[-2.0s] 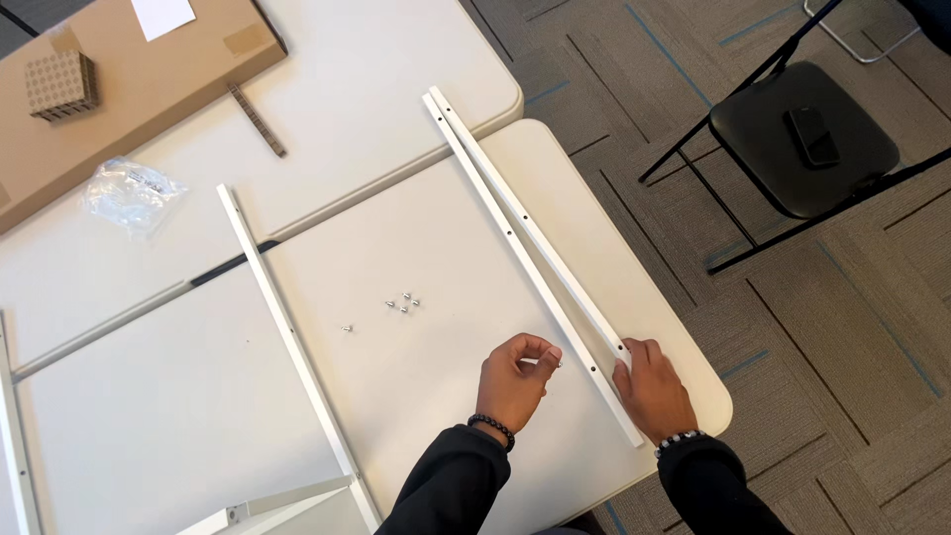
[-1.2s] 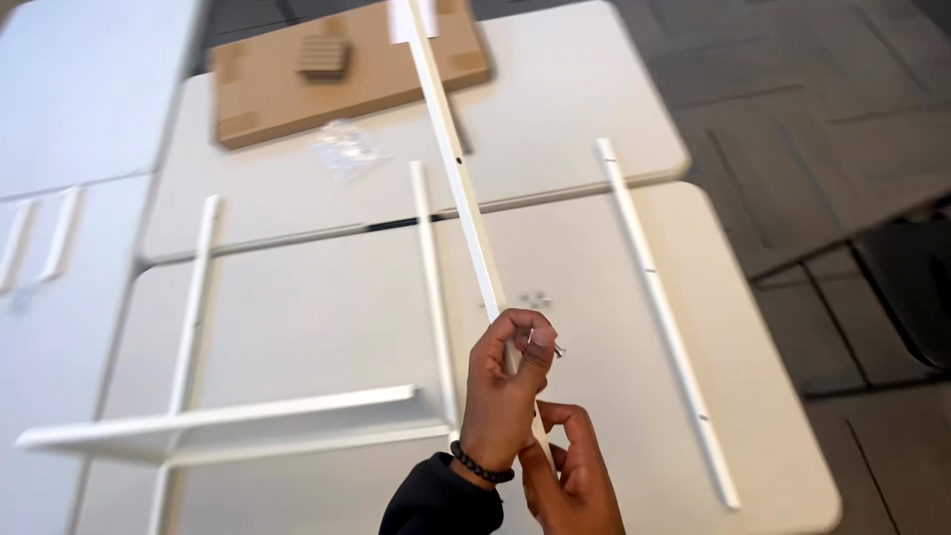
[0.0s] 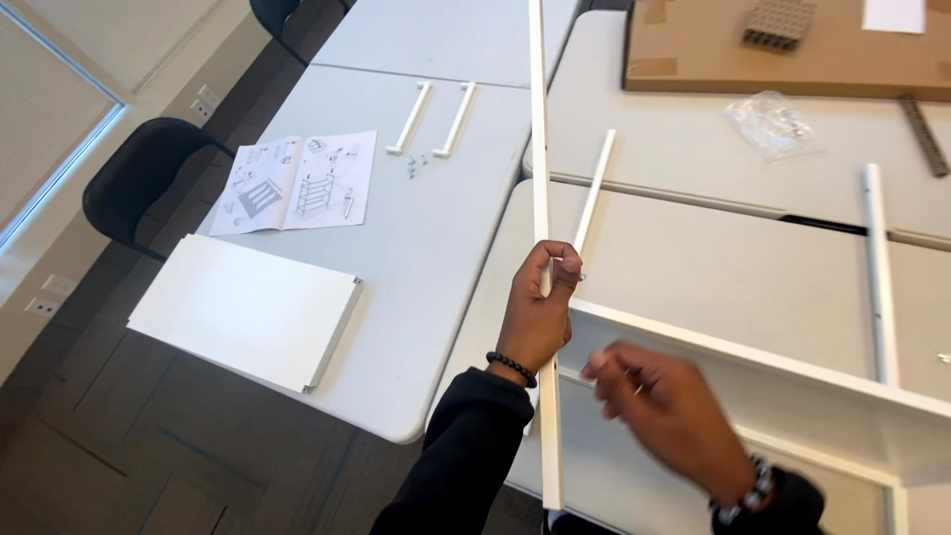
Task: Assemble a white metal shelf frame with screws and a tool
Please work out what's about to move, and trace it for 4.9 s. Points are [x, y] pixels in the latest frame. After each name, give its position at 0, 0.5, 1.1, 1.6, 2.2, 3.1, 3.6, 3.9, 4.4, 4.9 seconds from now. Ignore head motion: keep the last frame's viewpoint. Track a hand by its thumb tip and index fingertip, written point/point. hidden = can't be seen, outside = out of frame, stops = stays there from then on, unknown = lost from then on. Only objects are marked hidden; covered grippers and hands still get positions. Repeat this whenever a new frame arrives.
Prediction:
white metal rail with holes: [541, 208] [537, 189] [574, 196] [570, 200] [557, 221] [572, 213] [585, 196] [599, 182] [603, 164] [601, 153]
small silver screw: [581, 276] [567, 241] hidden hidden hidden [525, 341] [547, 305] [549, 288] [553, 261] [565, 245]
left hand: [574, 254]/[573, 276] [558, 222]/[563, 230] [573, 244]/[580, 259] [543, 247]/[549, 260] [509, 355]/[511, 364] [519, 329]/[523, 335] [542, 294]/[543, 295] [544, 286]/[545, 285] [561, 267]/[555, 252] [578, 266]/[568, 236]
right hand: [598, 364]/[584, 377] [575, 204]/[574, 239] [577, 231]/[545, 241] [551, 232]/[536, 253] [535, 267]/[537, 287] [557, 235]/[558, 262] [568, 213]/[568, 239] [578, 204]/[577, 226] [587, 176]/[579, 197] [584, 160]/[585, 185]

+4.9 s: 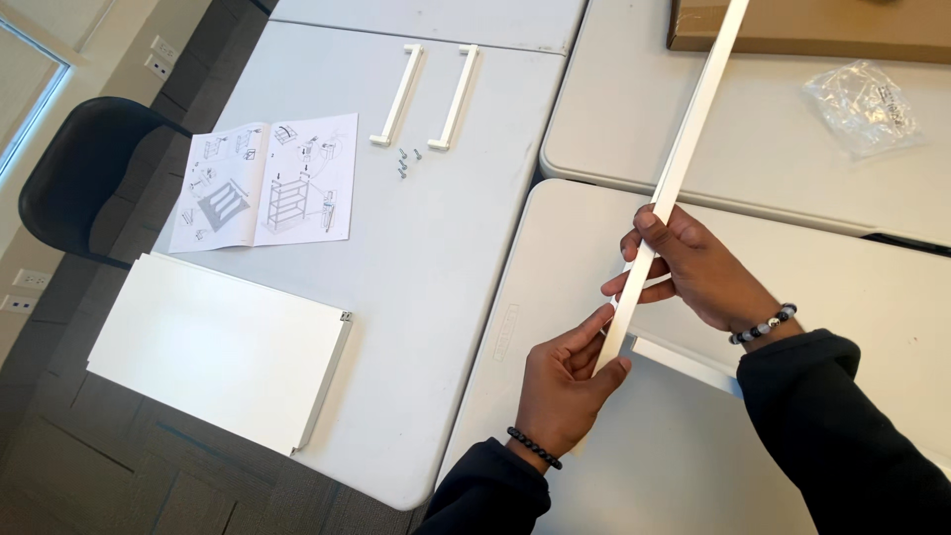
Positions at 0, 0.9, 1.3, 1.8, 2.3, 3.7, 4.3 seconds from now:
white metal rail with holes: [664, 201] [695, 173] [693, 168] stops
small silver screw: [610, 332] [639, 291] [637, 291] [635, 291] hidden hidden hidden
left hand: [629, 366]/[612, 309] [663, 308]/[648, 258] [636, 298]/[645, 262] [632, 292]/[633, 284] stops
right hand: [639, 211]/[636, 239] [659, 220]/[661, 204] [660, 220]/[660, 202] [654, 218]/[653, 204] stops

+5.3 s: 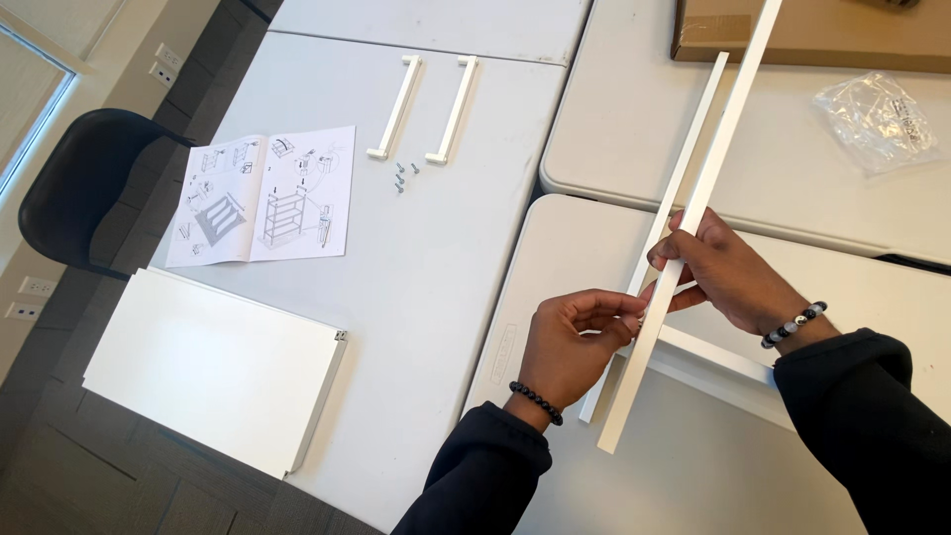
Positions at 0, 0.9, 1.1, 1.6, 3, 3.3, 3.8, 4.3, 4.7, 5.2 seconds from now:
left hand: [640, 320]/[644, 306] [641, 320]/[641, 320] [638, 312]/[644, 307] [636, 310]/[641, 313] [627, 306]/[633, 286] [633, 322]/[642, 295] [639, 318]/[643, 296] [641, 303]/[638, 282] [648, 315]/[638, 300] [642, 314]/[639, 292]

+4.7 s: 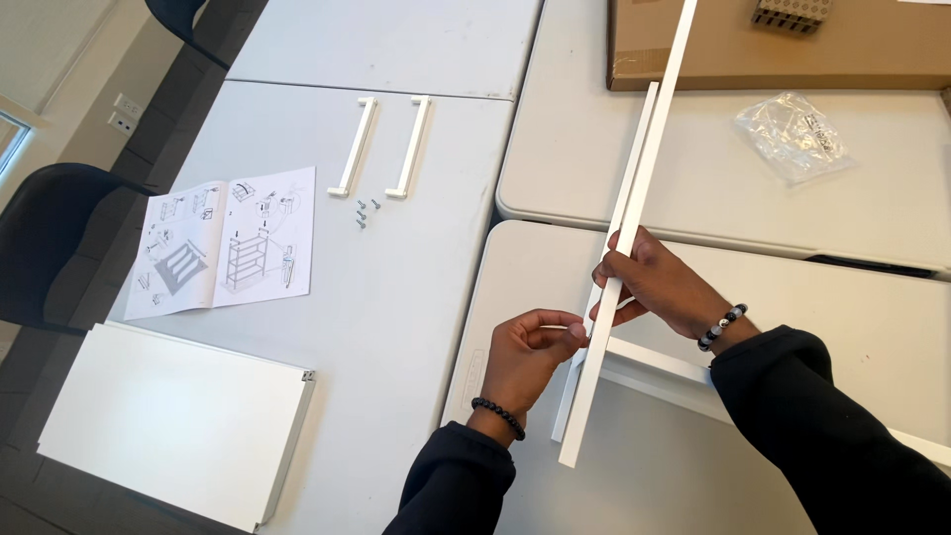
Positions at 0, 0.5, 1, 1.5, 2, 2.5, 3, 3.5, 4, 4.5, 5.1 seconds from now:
white metal rail with holes: [632, 220] [633, 219] [634, 220] [632, 223] [630, 224] [625, 234] [620, 237] [538, 294] [492, 336] [485, 354] [846, 355]
left hand: [592, 333]/[584, 319] [587, 333]/[582, 312] [594, 344]/[589, 320] [590, 337]/[589, 339] [603, 330]/[610, 342] [608, 337]/[622, 349] [624, 345]/[619, 356] [534, 417]/[536, 428] [486, 441]/[494, 449] [485, 466]/[468, 441] outside/[540, 501]
right hand: [597, 267]/[604, 256] [600, 270]/[604, 258] [600, 270]/[606, 258] [596, 271]/[602, 258] [598, 268]/[603, 263] [603, 274]/[605, 272] [605, 273]/[612, 292] [559, 432]/[567, 433] [507, 458]/[517, 465] [515, 462]/[521, 462] [532, 523]/[523, 497]

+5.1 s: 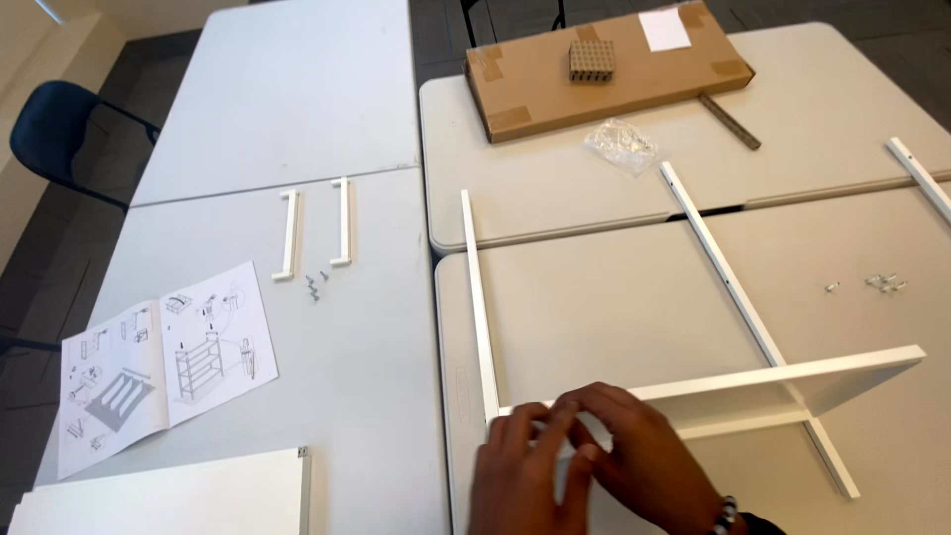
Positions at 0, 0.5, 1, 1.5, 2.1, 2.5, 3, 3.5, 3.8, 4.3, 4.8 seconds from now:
white metal rail with holes: [929, 186] [929, 186] [929, 186] outside outside [910, 208] [907, 201] [913, 204] [913, 206] [910, 199] [854, 202]
small silver screw: [832, 287] [832, 287] [832, 287] [832, 287] [832, 287] [832, 287] [904, 322] outside outside outside outside
left hand: [590, 451]/[574, 406] [799, 486]/[797, 461] outside outside outside outside/[937, 264] outside/[948, 254] outside outside outside outside/[948, 245]
right hand: [574, 428]/[560, 417] [772, 459]/[753, 444] outside outside outside [940, 325]/[906, 324] [876, 302]/[868, 308] outside outside outside outside

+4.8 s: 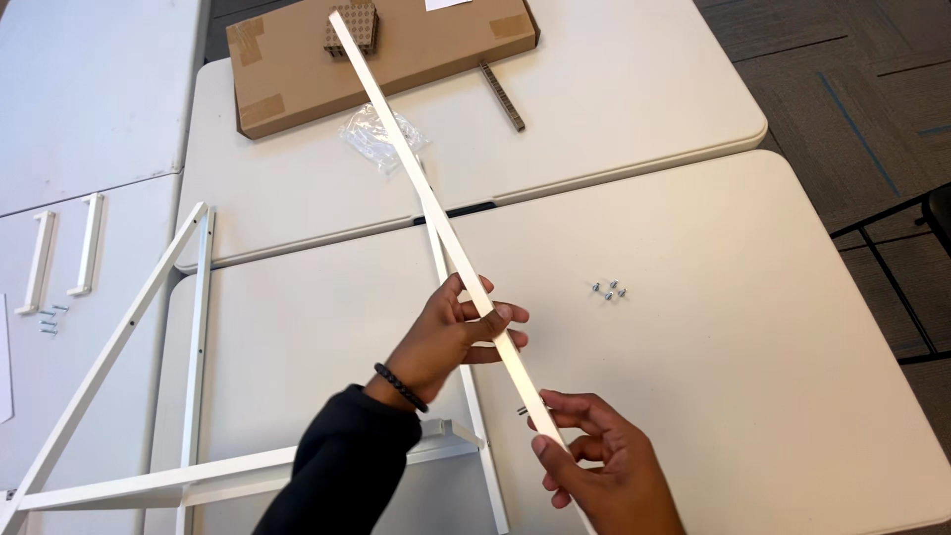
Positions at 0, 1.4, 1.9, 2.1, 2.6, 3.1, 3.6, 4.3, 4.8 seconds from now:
white metal rail with holes: [444, 230] [415, 271] [411, 271] [419, 276] [404, 302] [395, 312] [408, 348] [405, 329] [398, 313]
white shelf panel with attached legs: [245, 476] [245, 476] [245, 476] [237, 489] [251, 524] outside stops
small silver screw: [523, 412] hidden [453, 423] [456, 428] [467, 485] hidden hidden hidden hidden
left hand: [507, 306]/[489, 291] [456, 329]/[454, 345] [435, 450]/[436, 390] [408, 462]/[436, 428] [405, 513]/[440, 488] [417, 524]/[447, 489] [445, 452]/[478, 413] [444, 385]/[467, 397] [437, 372]/[443, 399]
right hand: [536, 441]/[535, 400] [462, 491]/[478, 454] [452, 459]/[466, 419] [460, 464]/[476, 423] [474, 525]/[484, 477] outside/[478, 490] outside/[478, 507] outside/[474, 515] [468, 516]/[464, 506]

